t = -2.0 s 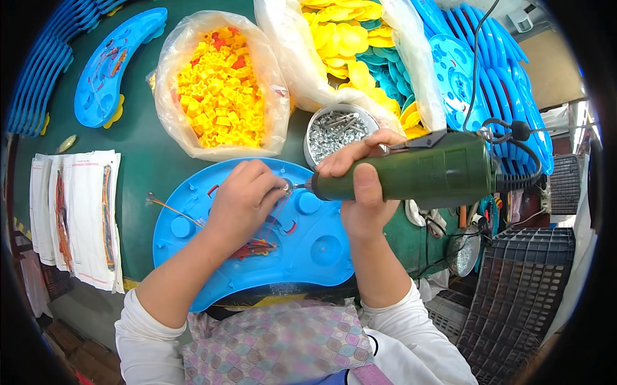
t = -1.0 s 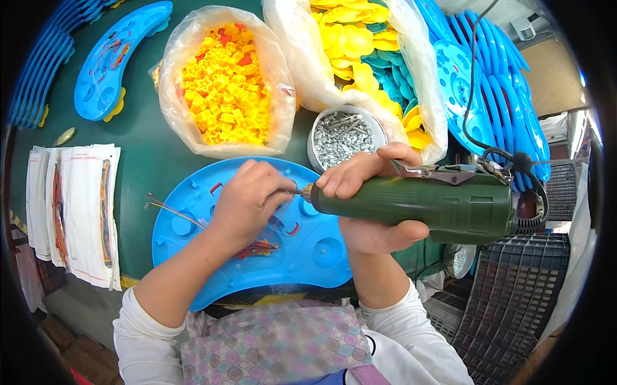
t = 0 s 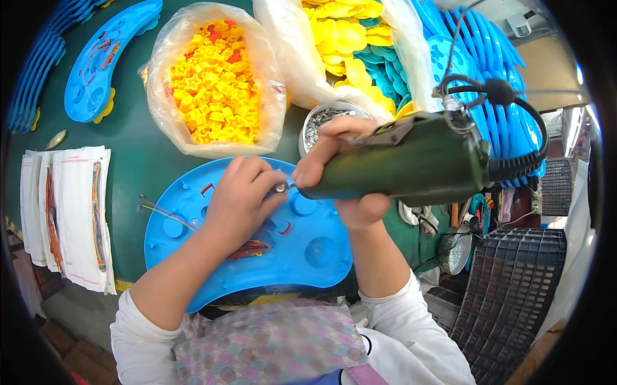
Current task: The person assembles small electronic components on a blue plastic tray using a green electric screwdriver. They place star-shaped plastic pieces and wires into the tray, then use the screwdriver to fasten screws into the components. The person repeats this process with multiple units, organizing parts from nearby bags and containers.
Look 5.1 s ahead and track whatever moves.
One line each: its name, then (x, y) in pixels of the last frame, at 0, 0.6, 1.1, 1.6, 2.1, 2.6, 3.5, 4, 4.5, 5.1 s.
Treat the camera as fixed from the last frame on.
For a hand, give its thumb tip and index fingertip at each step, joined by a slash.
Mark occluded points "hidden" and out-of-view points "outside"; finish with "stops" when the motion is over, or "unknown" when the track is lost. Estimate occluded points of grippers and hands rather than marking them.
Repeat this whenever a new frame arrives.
green electric screwdriver: (400, 166) (417, 183) (398, 193) (393, 190) (389, 181) (376, 176) (430, 173) stops
wired circuit board with speaker: (250, 249) (250, 249) (245, 250) (244, 249) (245, 251) (246, 251) (244, 249) (236, 245) (231, 246) (223, 256)
left hand: (279, 199)/(281, 183) (281, 206)/(282, 192) (267, 206)/(264, 195) (264, 206)/(258, 187) (263, 200)/(262, 188) (266, 201)/(261, 189) (207, 228)/(210, 224) (202, 250)/(183, 236) (187, 230)/(185, 224) (175, 201)/(173, 200)
right hand: (385, 207)/(321, 118) (456, 216)/(384, 120) (434, 234)/(360, 129) (419, 226)/(357, 130) (408, 211)/(347, 124) (368, 218)/(310, 134) (433, 172)/(473, 175) (248, 244)/(237, 227) (246, 240)/(241, 231) (235, 252)/(215, 238)

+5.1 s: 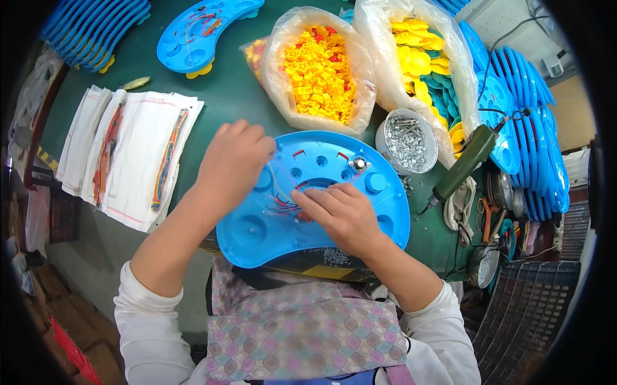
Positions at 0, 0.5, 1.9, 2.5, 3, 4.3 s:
blue crescent plastic tray: (313, 196) (313, 196) (313, 196) (313, 196) (313, 196) (251, 60)
wired circuit board with speaker: (301, 212) (307, 210) (317, 214) (318, 213) (320, 214) (236, 83)
left hand: (266, 156)/(265, 154) (304, 215)/(289, 222) (293, 192)/(285, 169) (295, 195)/(295, 178) (307, 189)/(316, 165) (147, 129)/(148, 117)
right hand: (309, 213)/(299, 194) (313, 210)/(310, 199) (303, 180)/(299, 175) (326, 174)/(319, 166) (344, 168)/(333, 159) (429, 84)/(437, 78)

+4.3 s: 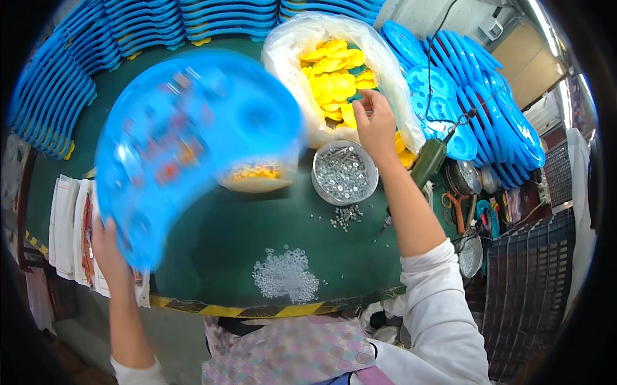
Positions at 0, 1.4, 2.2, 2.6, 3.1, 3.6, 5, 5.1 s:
blue crescent plastic tray: (183, 135) (146, 88) (127, 103) stops
blue crescent plastic tray: (436, 106) (436, 106) (436, 106) (436, 106) (424, 105) (488, 179) (276, 240) (275, 240)
teal plastic flower: hidden hidden (353, 168) (348, 270) (348, 270) (348, 270) hidden hidden
wired circuit board with speaker: (176, 159) (150, 93) (129, 106) (135, 106) stops
left hand: (113, 219)/(112, 206) (172, 240)/(164, 211) (124, 132)/(120, 119) (170, 157)/(171, 129) (234, 229)/(247, 208) (379, 275)/(397, 257) (194, 271)/(182, 256) (194, 271)/(181, 255)
right hand: (352, 106)/(360, 96) (369, 99)/(370, 98) (342, 169)/(343, 157) (375, 213)/(381, 202) (459, 136)/(465, 130) (488, 228)/(500, 215) (340, 260)/(350, 234) (340, 260)/(350, 235)

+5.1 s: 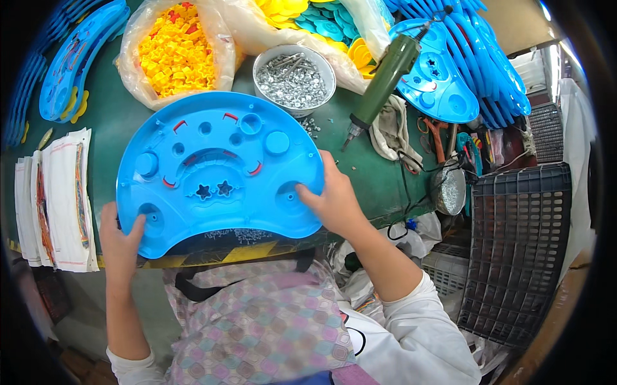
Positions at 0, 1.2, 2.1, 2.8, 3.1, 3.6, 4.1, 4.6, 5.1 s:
blue crescent plastic tray: (218, 168) (204, 163) (203, 163) (203, 163) (203, 163) (203, 163) (207, 164) stops
yellow plastic star: hidden hidden hidden (222, 151) (215, 186) (217, 182) stops
red plastic star: hidden hidden hidden (202, 44) (202, 50) (201, 148) (198, 187) stops
left hand: (137, 220)/(123, 204) (202, 239)/(195, 217) (173, 20)/(179, 15) (202, 50)/(200, 40) (204, 53)/(202, 42) (196, 153)/(196, 142) (193, 191)/(194, 181) (230, 247)/(233, 230) (205, 235)/(202, 223)
right hand: (296, 187)/(306, 156) (288, 155)/(295, 111) (198, 95)/(193, 83) (226, 164)/(227, 149) (224, 189)/(218, 177) (228, 188)/(217, 173) (293, 238)/(294, 233) (269, 237)/(267, 233) (248, 232)/(248, 227)

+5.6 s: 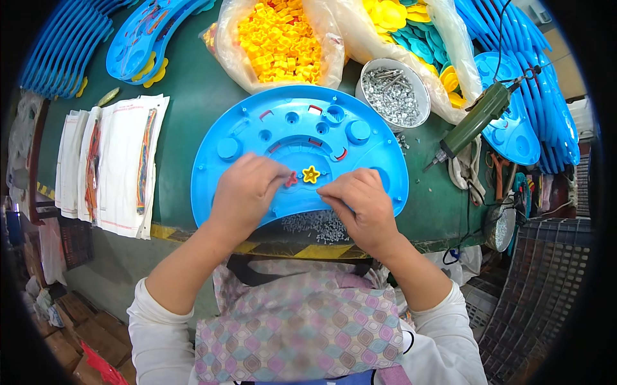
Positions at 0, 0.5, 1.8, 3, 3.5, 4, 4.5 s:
white paper stack holding wires: (113, 167) (113, 167) (113, 167) (124, 167) (117, 169) (134, 173) (144, 179)
left hand: (284, 185)/(283, 179) (280, 181)/(282, 174) (226, 192)/(222, 179) (99, 178)/(91, 174) (104, 200)/(85, 204) (121, 226)/(123, 226) (100, 231)/(107, 222)
right hand: (324, 201)/(324, 194) (322, 196)/(321, 191) (321, 175)/(320, 168) (238, 155)/(226, 139) (146, 115)/(149, 89) (151, 133)/(153, 104) (126, 128)/(139, 102)

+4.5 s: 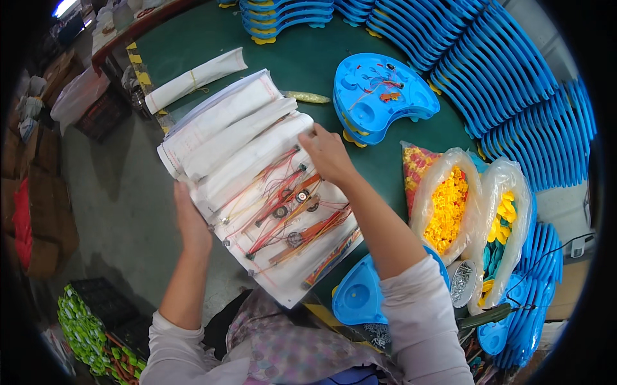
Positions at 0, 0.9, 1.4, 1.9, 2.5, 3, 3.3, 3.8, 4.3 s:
green electric screwdriver: (485, 317) (485, 317) (485, 317) (485, 317) (485, 317) (485, 317) (485, 317) (481, 311) (469, 361)
wired circuit board with speaker: (265, 176) (279, 177) (394, 256) (350, 267) (343, 258) (388, 302) (399, 297) (388, 298) (389, 298)
left hand: (181, 185)/(184, 176) (288, 247)/(287, 231) (286, 239)/(285, 226) (346, 258)/(349, 253) (356, 261)/(335, 261) (386, 300)/(388, 299) (395, 306)/(399, 298) (384, 304)/(394, 298) (386, 303)/(395, 298)
right hand: (297, 142)/(314, 128) (293, 170)/(294, 165) (396, 266)/(398, 259) (366, 301)/(369, 295) (352, 318)/(352, 305) (380, 317)/(395, 297) (436, 312)/(454, 304) (478, 318)/(475, 311) (461, 384)/(474, 340)

